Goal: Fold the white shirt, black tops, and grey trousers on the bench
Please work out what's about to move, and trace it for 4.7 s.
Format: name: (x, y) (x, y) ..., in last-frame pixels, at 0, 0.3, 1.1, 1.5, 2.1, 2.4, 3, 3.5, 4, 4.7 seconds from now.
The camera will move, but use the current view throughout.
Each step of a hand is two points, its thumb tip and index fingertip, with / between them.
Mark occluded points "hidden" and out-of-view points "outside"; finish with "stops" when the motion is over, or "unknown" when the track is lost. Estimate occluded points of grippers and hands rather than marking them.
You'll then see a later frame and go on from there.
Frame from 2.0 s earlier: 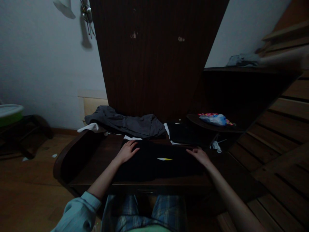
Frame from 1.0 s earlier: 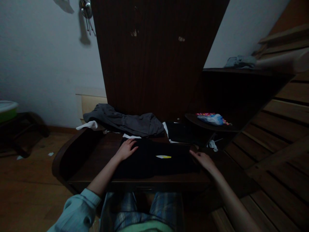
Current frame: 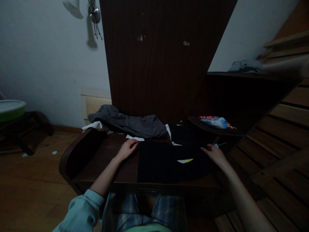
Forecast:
black T-shirt with white "Life" print: (174, 162) (164, 161) (159, 161) (160, 160) (160, 161) stops
left hand: (137, 144)/(139, 144) (141, 151)/(143, 151) (145, 145)/(143, 149) (145, 147)/(144, 148) (146, 144)/(145, 144) (148, 146)/(149, 145) (147, 143)/(149, 143) (146, 144)/(147, 145) (145, 144)/(146, 144) (152, 151)/(156, 146)
right hand: (200, 147)/(203, 149) (172, 139)/(172, 137) (151, 177)/(149, 172) (150, 173)/(145, 166) (150, 175)/(144, 172) (151, 175)/(145, 173) (149, 177)/(143, 174) (144, 176)/(142, 164) (150, 172)/(148, 170) (142, 186)/(139, 177)

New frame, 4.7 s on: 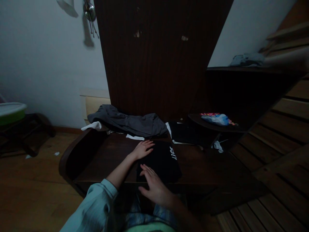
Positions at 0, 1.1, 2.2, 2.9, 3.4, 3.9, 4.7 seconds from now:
black T-shirt with white "Life" print: (158, 160) (156, 169) (158, 163) (153, 157) stops
left hand: (152, 150)/(156, 145) (138, 139)/(142, 139) (130, 135)/(131, 135) (131, 136)/(134, 136) (132, 136)/(134, 137) (132, 136)/(135, 137) (143, 141)/(141, 143)
right hand: (142, 185)/(139, 176) (150, 149)/(151, 142) (168, 145)/(170, 148) (169, 144)/(171, 145) (169, 145)/(170, 145) (169, 145)/(170, 145) (165, 145)/(168, 149)

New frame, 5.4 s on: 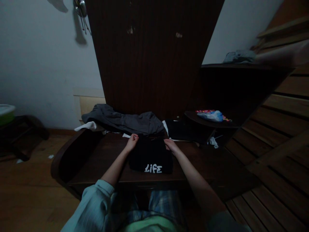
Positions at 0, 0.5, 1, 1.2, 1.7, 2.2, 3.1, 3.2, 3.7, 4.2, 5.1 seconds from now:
left hand: (138, 138)/(137, 137) (139, 137)/(137, 137) (138, 137)/(137, 138) (137, 136)/(136, 137) (139, 137)/(137, 138) (137, 135)/(137, 138) (140, 136)/(137, 132) (141, 139)/(138, 132) (137, 142)/(132, 136) (139, 156)/(136, 148) (138, 156)/(134, 151)
right hand: (161, 139)/(164, 143) (159, 142)/(161, 144) (157, 143)/(161, 145) (161, 139)/(166, 144) (164, 139)/(163, 140) (164, 139)/(165, 138) (162, 138)/(165, 134) (159, 141)/(162, 135) (164, 144)/(166, 141) (166, 159)/(166, 162) (169, 159)/(172, 159)

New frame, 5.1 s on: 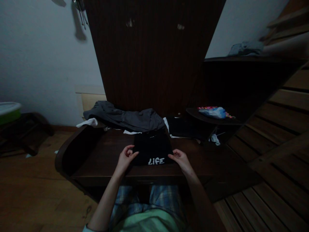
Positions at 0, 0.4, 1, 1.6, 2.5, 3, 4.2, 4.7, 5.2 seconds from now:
left hand: (138, 152)/(135, 147) (137, 152)/(137, 147) (139, 152)/(135, 150) (137, 167)/(134, 150) (136, 162)/(130, 157) (133, 158)/(128, 153) (137, 158)/(135, 154) (136, 155)/(134, 154) (135, 149)/(137, 146)
right hand: (168, 155)/(172, 156) (166, 154)/(171, 159) (166, 154)/(170, 156) (172, 161)/(173, 160) (173, 162)/(176, 159) (178, 157)/(181, 157) (173, 158)/(174, 154) (178, 153)/(178, 153) (172, 148)/(171, 147)

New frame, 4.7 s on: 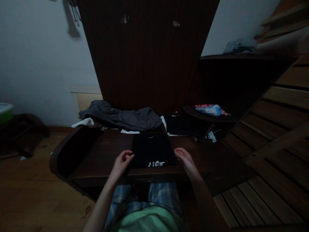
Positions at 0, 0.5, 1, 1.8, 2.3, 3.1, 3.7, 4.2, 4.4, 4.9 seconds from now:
left hand: (134, 154)/(132, 153) (133, 148)/(134, 145) (133, 149)/(134, 146) (134, 141)/(134, 139) (134, 141)/(134, 137) (135, 139)/(137, 137) (135, 141)/(138, 135) (136, 141)/(137, 133) (136, 142)/(137, 134) (136, 140)/(134, 135)
right hand: (175, 151)/(176, 151) (170, 146)/(169, 145) (168, 144)/(170, 143) (168, 137)/(169, 139) (166, 139)/(168, 137) (168, 137)/(171, 139) (168, 140)/(165, 136) (167, 140)/(165, 134) (166, 140)/(164, 136) (168, 139)/(169, 137)

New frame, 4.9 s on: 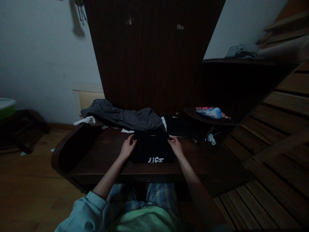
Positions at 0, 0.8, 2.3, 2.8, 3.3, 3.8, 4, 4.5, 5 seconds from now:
black T-shirt with white "Life" print: (153, 148) (152, 149) (153, 146) (152, 148) (154, 147) (152, 147) (160, 136) (184, 121) (178, 125)
left hand: (136, 140)/(135, 135) (135, 162)/(136, 147) (138, 144)/(137, 137) (149, 145)/(146, 138) (139, 147)/(134, 142) (141, 148)/(141, 138) (147, 138)/(149, 131) (173, 121)/(174, 115) (164, 137)/(166, 130)
right hand: (168, 140)/(169, 138) (171, 160)/(169, 152) (169, 139)/(166, 137) (154, 142)/(157, 137) (169, 143)/(172, 148) (164, 142)/(164, 138) (172, 132)/(172, 123) (196, 116)/(191, 114) (174, 125)/(175, 124)

